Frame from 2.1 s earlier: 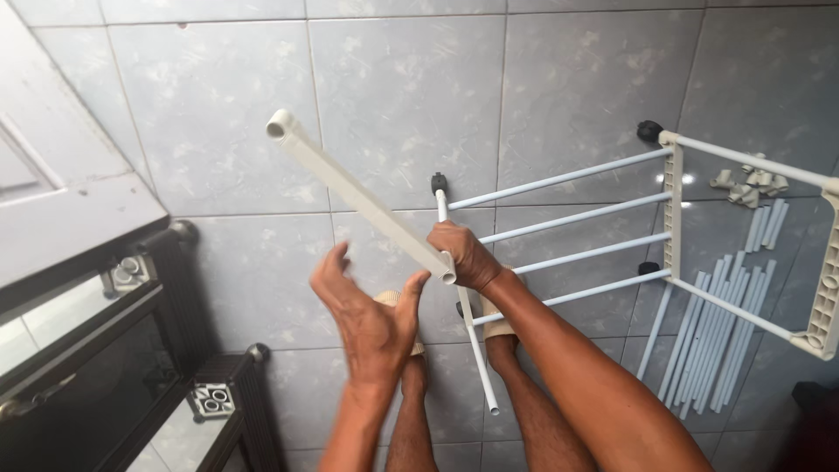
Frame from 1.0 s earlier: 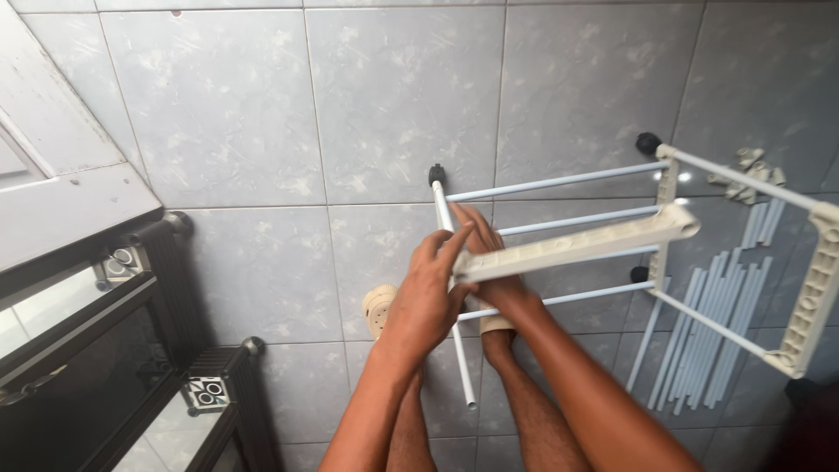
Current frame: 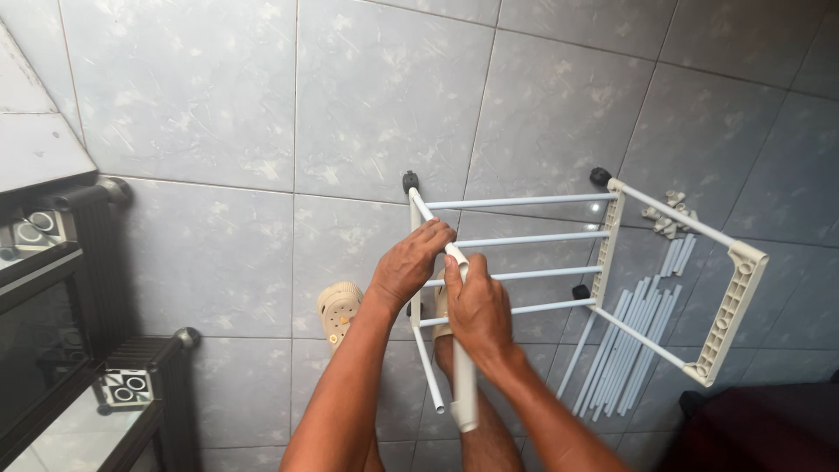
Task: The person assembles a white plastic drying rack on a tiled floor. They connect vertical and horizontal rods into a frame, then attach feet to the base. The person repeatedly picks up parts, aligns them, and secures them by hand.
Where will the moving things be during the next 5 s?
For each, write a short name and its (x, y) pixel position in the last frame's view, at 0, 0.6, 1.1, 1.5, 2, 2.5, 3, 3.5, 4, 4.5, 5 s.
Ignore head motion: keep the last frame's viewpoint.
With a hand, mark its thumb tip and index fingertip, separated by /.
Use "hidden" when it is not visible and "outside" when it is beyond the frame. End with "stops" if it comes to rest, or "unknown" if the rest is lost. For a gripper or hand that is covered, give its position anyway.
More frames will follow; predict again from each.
cream plastic side bracket: (463, 344) (417, 339) (413, 330) (421, 331) (437, 366) (395, 382) (569, 413) outside outside outside outside
short white rod: (431, 223) (436, 221) (432, 222) (428, 227) (443, 220) (363, 193) (356, 247) outside hidden hidden outside
left hand: (437, 247)/(451, 235) (435, 253)/(453, 230) (438, 233)/(446, 241) (434, 234)/(440, 241) (445, 230)/(456, 245) (350, 203)/(364, 206) (396, 276)/(327, 239) (514, 393)/(472, 379) (449, 408)/(415, 378) outside/(618, 452) outside
right hand: (449, 261)/(462, 275) (457, 257)/(459, 276) (473, 263)/(460, 260) (441, 221)/(445, 200) (415, 223)/(426, 201) (437, 237)/(423, 229) (571, 318)/(532, 296) (598, 398)/(541, 377) (768, 382)/(690, 398) (669, 448)/(620, 414) outside

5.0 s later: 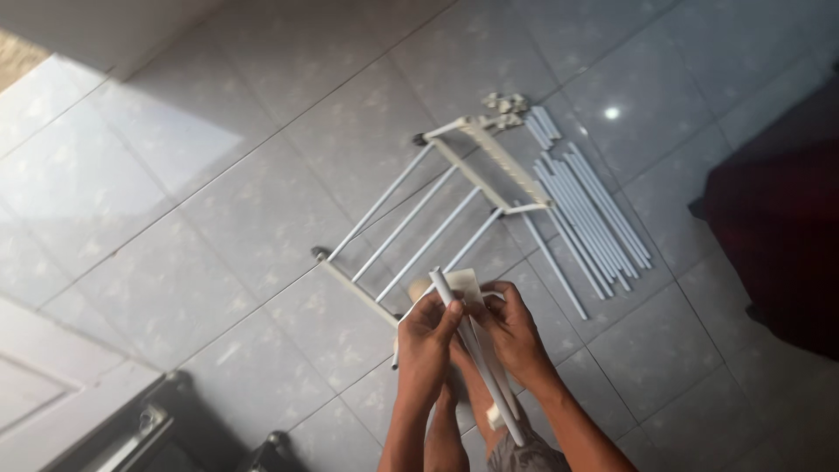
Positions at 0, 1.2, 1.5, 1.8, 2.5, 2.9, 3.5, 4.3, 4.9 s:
cream plastic side bracket: (488, 347) (659, 341) (661, 336) (626, 329) (570, 290) (573, 304) (575, 291) (612, 344) (612, 344)
short white rod: (475, 351) (680, 303) (688, 306) (644, 305) (579, 270) (611, 321) stops
left hand: (458, 301)/(461, 294) (689, 270)/(676, 265) (706, 278)/(691, 265) (631, 289)/(623, 284) (566, 283)/(561, 283) (571, 281)/(566, 281) (559, 283)/(553, 283) (583, 285)/(578, 285) (554, 324)/(553, 322)
right hand: (475, 301)/(476, 286) (680, 305)/(667, 291) (692, 303)/(681, 300) (648, 302)/(644, 303) (579, 271)/(579, 273) (586, 286)/(586, 285) (586, 276)/(591, 276) (583, 281)/(584, 280) (564, 326)/(556, 326)

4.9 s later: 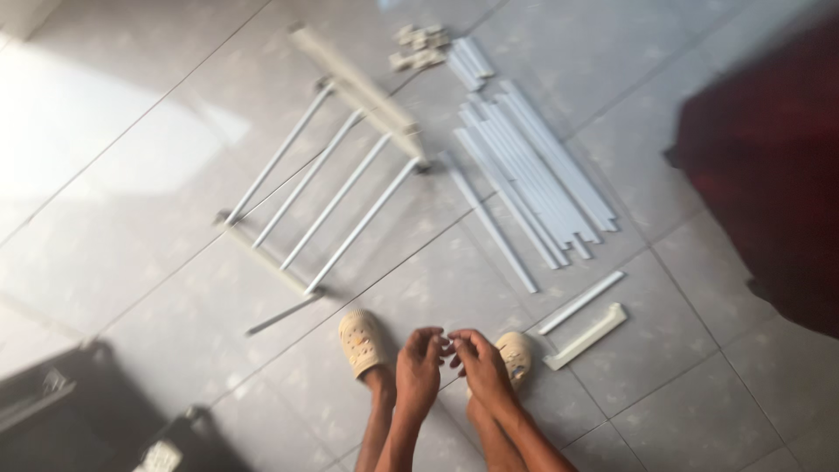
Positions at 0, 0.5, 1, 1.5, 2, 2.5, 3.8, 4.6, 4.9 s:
white drying rack frame: (334, 177) (334, 177) (334, 177) (336, 210) (333, 212) (320, 210) (320, 225) (312, 226) (301, 248)
short white rod: (282, 316) (282, 316) (314, 343) (342, 359) (351, 372) (331, 369) (401, 360) (405, 357) (417, 352)
left hand: (437, 337)/(441, 333) (241, 382)/(234, 378) (274, 334)/(286, 350) (305, 330)/(313, 336) (314, 338)/(318, 338) (300, 334)/(309, 337) (334, 304)/(333, 303) (342, 298)/(340, 302) (351, 296)/(353, 297)
right hand: (456, 340)/(448, 338) (316, 370)/(316, 371) (298, 331)/(310, 331) (306, 317)/(319, 316) (297, 321)/(305, 322) (306, 319)/(315, 318) (356, 311)/(350, 317) (362, 303)/(358, 312) (360, 306)/(363, 316)

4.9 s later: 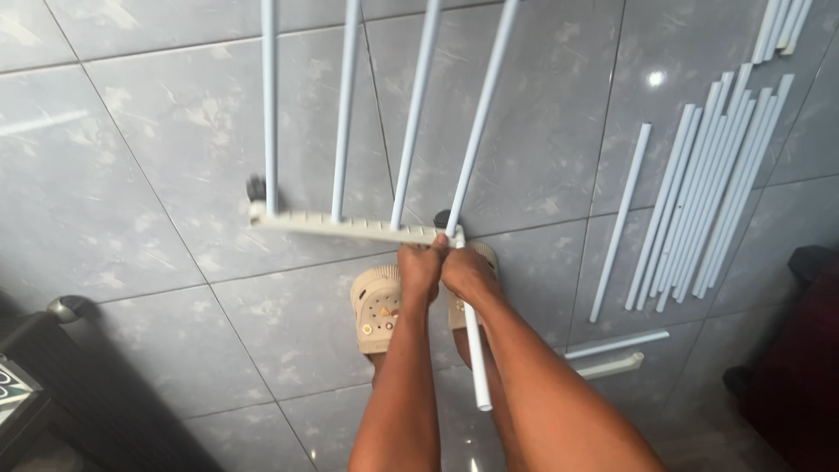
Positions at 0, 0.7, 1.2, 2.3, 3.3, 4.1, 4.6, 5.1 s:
white drying rack frame: (380, 118) (359, 124) (350, 122) (327, 124) (316, 122) (222, 94) stops
short white rod: (472, 328) (457, 331) (459, 308) (454, 318) (446, 280) (517, 352) (620, 378) (615, 299)
left hand: (444, 238)/(441, 238) (432, 237)/(430, 242) (428, 236)/(427, 241) (424, 228)/(425, 235) (417, 223)/(420, 227) (488, 409)/(487, 378) (600, 398)/(597, 369) (586, 345)/(580, 335)
right hand: (444, 252)/(446, 269) (439, 257)/(436, 276) (451, 249)/(441, 253) (443, 245)/(433, 259) (438, 278)/(450, 276) (548, 316)/(535, 320) (617, 382)/(611, 380) (609, 301)/(614, 307)

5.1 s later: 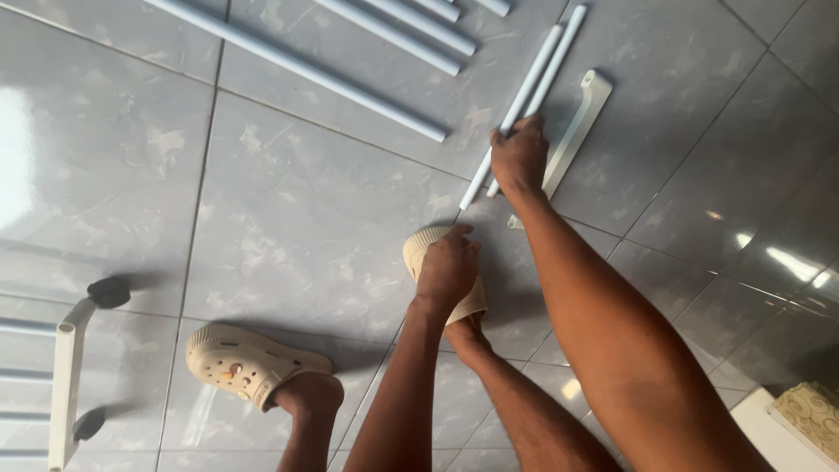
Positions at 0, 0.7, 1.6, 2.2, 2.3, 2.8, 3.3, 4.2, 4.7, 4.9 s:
white drying rack frame: (46, 374) (46, 374) (46, 374) outside outside outside (39, 291) (59, 327) (137, 329) (149, 329)
short white rod: (511, 115) (502, 201) stops
left hand: (476, 246)/(471, 230) (269, 419)/(277, 393) outside unknown
right hand: (495, 135)/(515, 131) (318, 382)/(326, 375) outside unknown

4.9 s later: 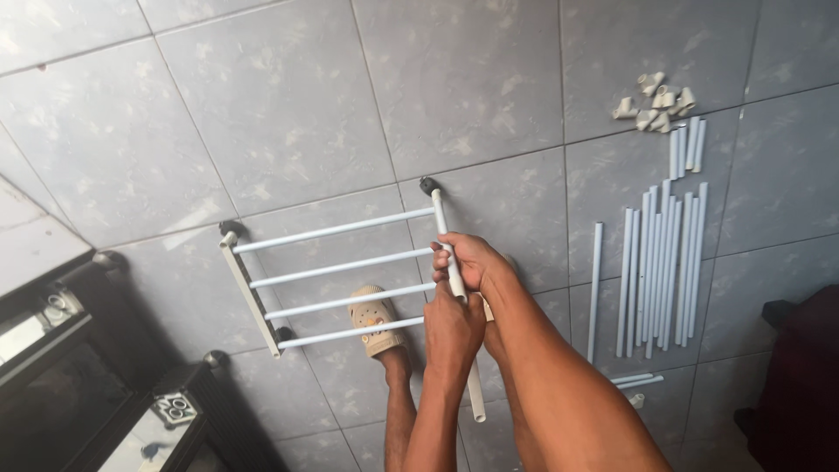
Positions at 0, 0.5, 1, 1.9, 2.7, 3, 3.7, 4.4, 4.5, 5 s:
white drying rack frame: (361, 275) (362, 276) (363, 274) (359, 270) (338, 257) (341, 251) (349, 245) (341, 249) stops
left hand: (475, 287)/(451, 272) (473, 295)/(457, 285) (473, 300)/(460, 291) (476, 385)/(453, 372) (460, 352)/(444, 341) (460, 352)/(444, 335) (461, 362)/(444, 361) (456, 327)/(456, 337) (456, 328)/(457, 338) (449, 330)/(451, 341)
right hand: (437, 233)/(434, 244) (439, 233)/(442, 245) (439, 236)/(443, 248) (452, 367)/(449, 375) (440, 315)/(444, 334) (440, 309)/(447, 326) (435, 326)/(431, 329) (425, 332)/(419, 333) stops

